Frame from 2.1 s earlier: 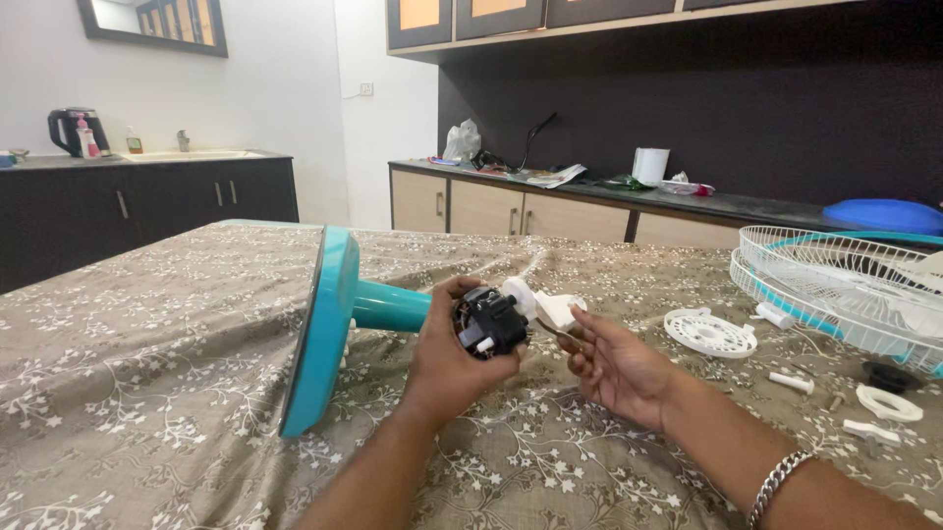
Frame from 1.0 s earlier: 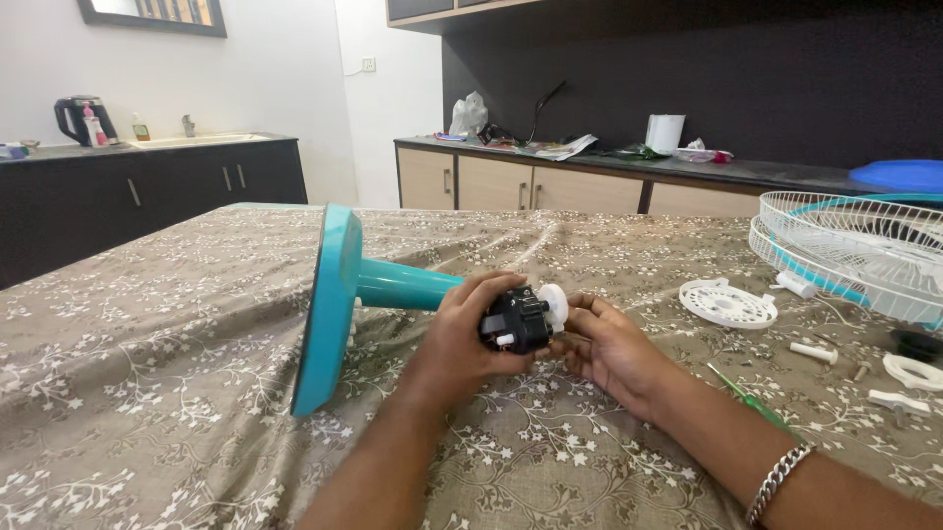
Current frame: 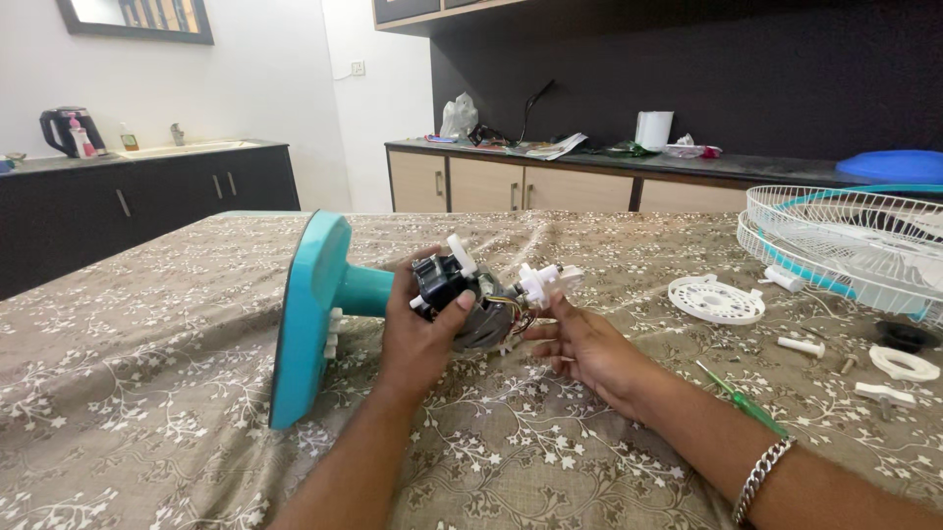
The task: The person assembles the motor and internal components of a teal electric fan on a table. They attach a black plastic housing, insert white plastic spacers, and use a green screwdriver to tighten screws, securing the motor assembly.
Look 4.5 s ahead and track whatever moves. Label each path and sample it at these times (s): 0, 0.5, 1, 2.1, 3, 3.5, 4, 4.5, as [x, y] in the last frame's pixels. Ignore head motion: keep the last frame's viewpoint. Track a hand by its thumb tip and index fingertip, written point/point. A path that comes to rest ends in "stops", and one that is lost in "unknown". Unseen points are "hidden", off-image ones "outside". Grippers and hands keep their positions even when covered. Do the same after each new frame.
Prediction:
fan motor assembly with black gearbox and white bracket: [469, 299] [497, 301] [520, 313] [578, 334] [568, 340] [566, 324] [596, 300] [582, 325]
left hand: [471, 293]/[440, 249] [518, 321]/[464, 247] [548, 351]/[503, 260] [564, 376]/[566, 291] [521, 344]/[481, 371] [538, 305]/[520, 316] [552, 233]/[517, 216] [490, 361]/[503, 309]
right hand: [558, 294]/[532, 319] [576, 281]/[532, 312] [587, 279]/[541, 308] [570, 340]/[577, 302] [587, 346]/[586, 287] [559, 390]/[571, 283] [579, 315]/[611, 257] [580, 284]/[579, 324]

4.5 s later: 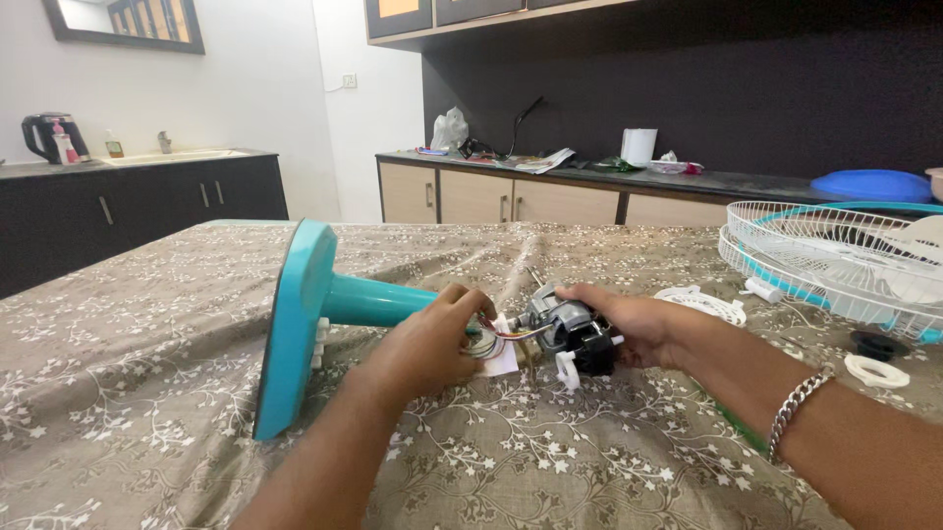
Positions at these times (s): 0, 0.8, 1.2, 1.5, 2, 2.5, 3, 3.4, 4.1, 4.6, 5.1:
fan motor assembly with black gearbox and white bracket: [567, 330] [555, 325] [552, 321] [536, 331] [538, 332] [543, 320] [574, 329] [565, 342] [537, 337] [535, 332] [522, 328]
left hand: [477, 365]/[489, 314] [482, 304]/[503, 326] [524, 317]/[521, 321] [511, 322]/[510, 336] [516, 391]/[493, 319] [527, 396]/[530, 369] [553, 358]/[553, 333] [564, 364]/[578, 316] [549, 348]/[538, 309] [551, 321]/[539, 295] [558, 326]/[551, 270]
right hand: [565, 289]/[565, 328] [546, 350]/[597, 279] [578, 314]/[580, 292] [563, 309]/[557, 305] [566, 313]/[580, 306] [567, 316]/[587, 296] [579, 308]/[588, 302] [593, 296]/[578, 310] [583, 337]/[573, 294] [578, 342]/[577, 297] [560, 335]/[566, 294]

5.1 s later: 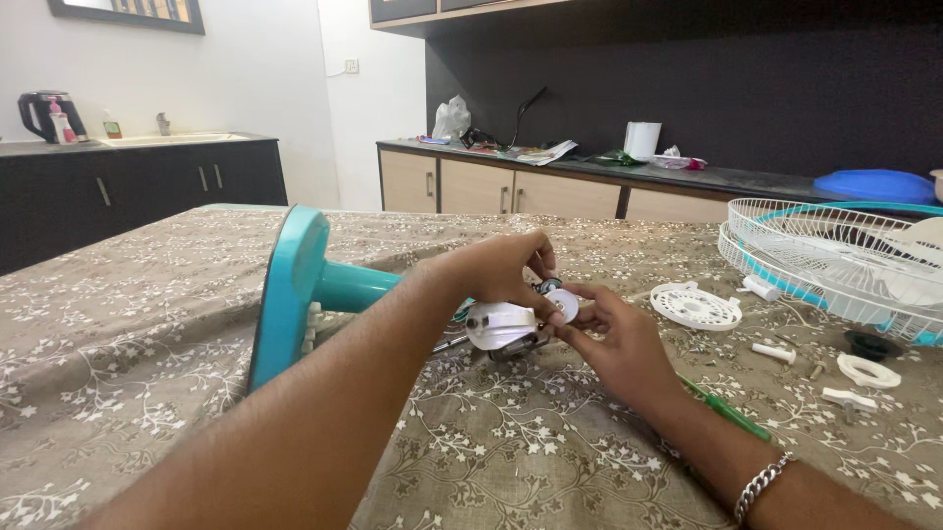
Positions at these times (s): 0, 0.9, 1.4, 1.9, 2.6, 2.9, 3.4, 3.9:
left hand: [555, 321]/[549, 265] [500, 297]/[408, 275] [502, 346]/[441, 335] [453, 280]/[458, 317] [512, 318]/[516, 314] [502, 300]/[500, 297] [536, 337]/[526, 314] [510, 355]/[524, 307]
right hand: [556, 330]/[564, 289] [546, 321]/[566, 288] [551, 311]/[578, 296] [555, 316]/[575, 294] [553, 322]/[574, 301] stops

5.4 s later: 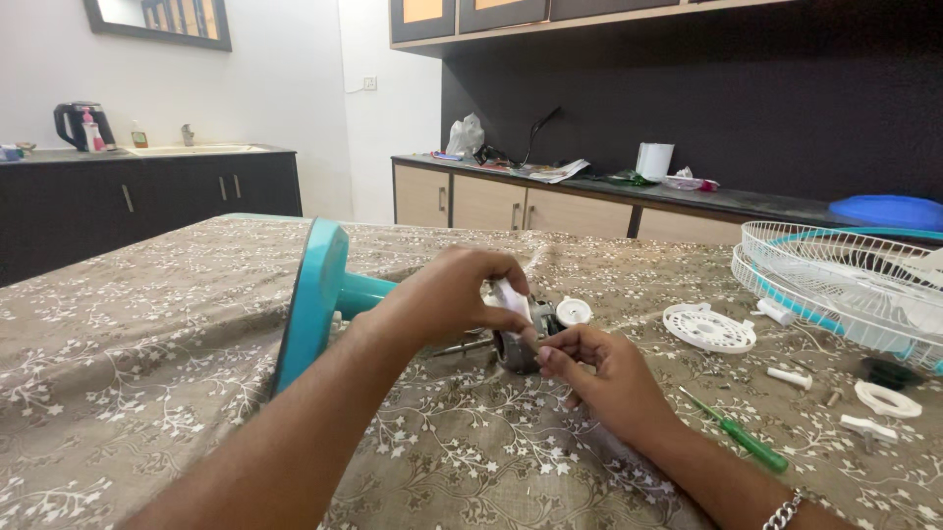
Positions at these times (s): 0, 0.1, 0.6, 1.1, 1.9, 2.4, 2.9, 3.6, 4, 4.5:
fan motor assembly with black gearbox and white bracket: [525, 337] [524, 335] [522, 330] [520, 338] [519, 350] [519, 356] [522, 358] [555, 353] [541, 349] [532, 355]
left hand: [520, 326]/[520, 294] [536, 311]/[525, 282] [520, 253]/[513, 221] [528, 308]/[527, 283] [539, 365]/[538, 332] [539, 381]/[541, 350] [547, 383]/[545, 348] [558, 323]/[550, 314] [571, 351]/[562, 327] [562, 357]/[567, 319]
right hand: [547, 356]/[542, 352] [540, 365]/[537, 362] [534, 382]/[542, 381] [568, 351]/[565, 348] [575, 354]/[572, 343] [573, 351]/[579, 280] [568, 346]/[570, 286] [576, 353]/[588, 320] [594, 365]/[599, 326] [586, 362]/[583, 327]

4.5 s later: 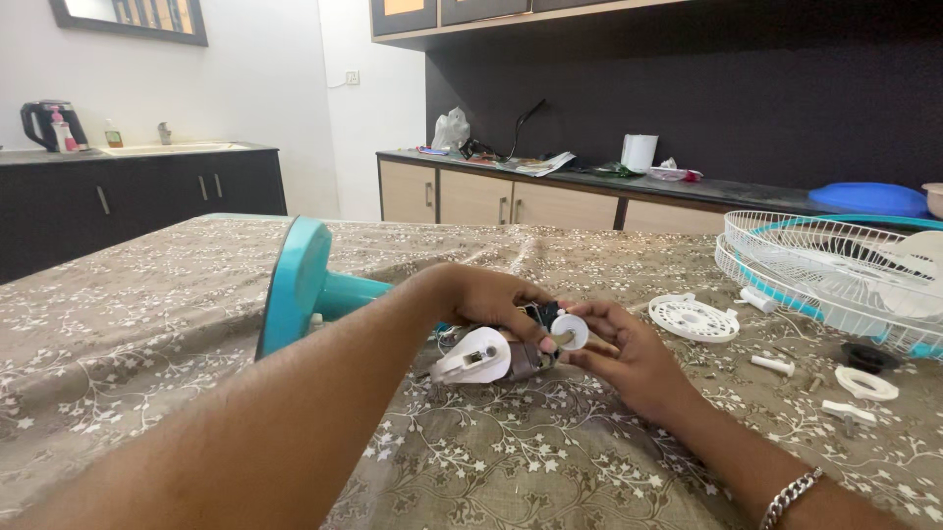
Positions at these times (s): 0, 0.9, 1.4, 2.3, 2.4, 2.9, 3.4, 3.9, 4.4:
small metal screw: hidden hidden hidden hidden hidden hidden [615, 328] [582, 326] [576, 327]
left hand: [546, 352]/[552, 314] [547, 351]/[563, 303] [547, 353]/[564, 302] [552, 353]/[573, 306] [552, 352]/[572, 303] [550, 346]/[567, 298] stops
right hand: [571, 356]/[568, 322] [560, 349]/[573, 310] [559, 352]/[573, 318] [719, 339]/[713, 332] [713, 353]/[708, 345] [696, 369]/[700, 364] [623, 333]/[625, 333] [601, 327]/[587, 325] [598, 328]/[585, 328]

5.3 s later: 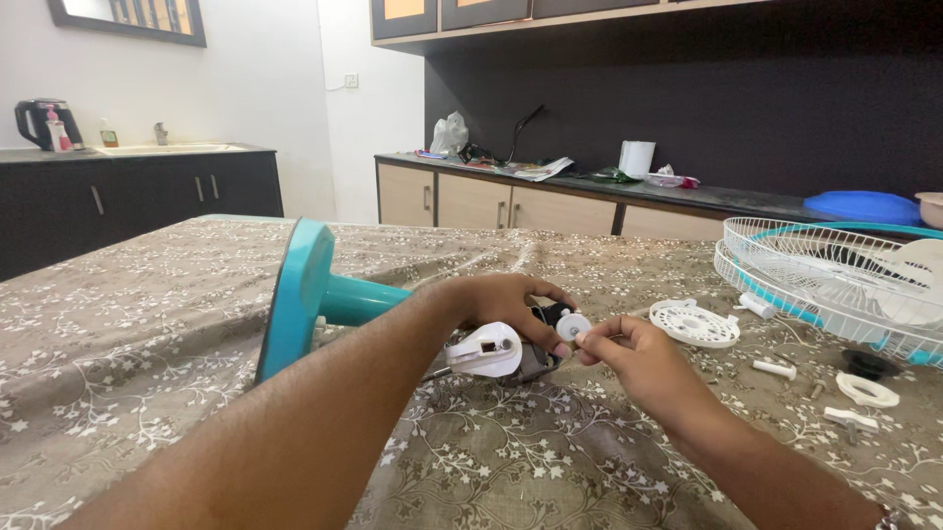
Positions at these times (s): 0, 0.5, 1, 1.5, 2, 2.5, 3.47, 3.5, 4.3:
green screwdriver: hidden hidden hidden hidden hidden hidden [665, 240] [655, 244] [638, 317]
right hand: [588, 340]/[584, 347] [583, 344]/[578, 327] [581, 342]/[587, 327] [584, 343]/[584, 328] [586, 342]/[585, 334] [592, 327]/[605, 332] [698, 222]/[682, 235] [692, 222]/[675, 232] [645, 316]/[653, 301]

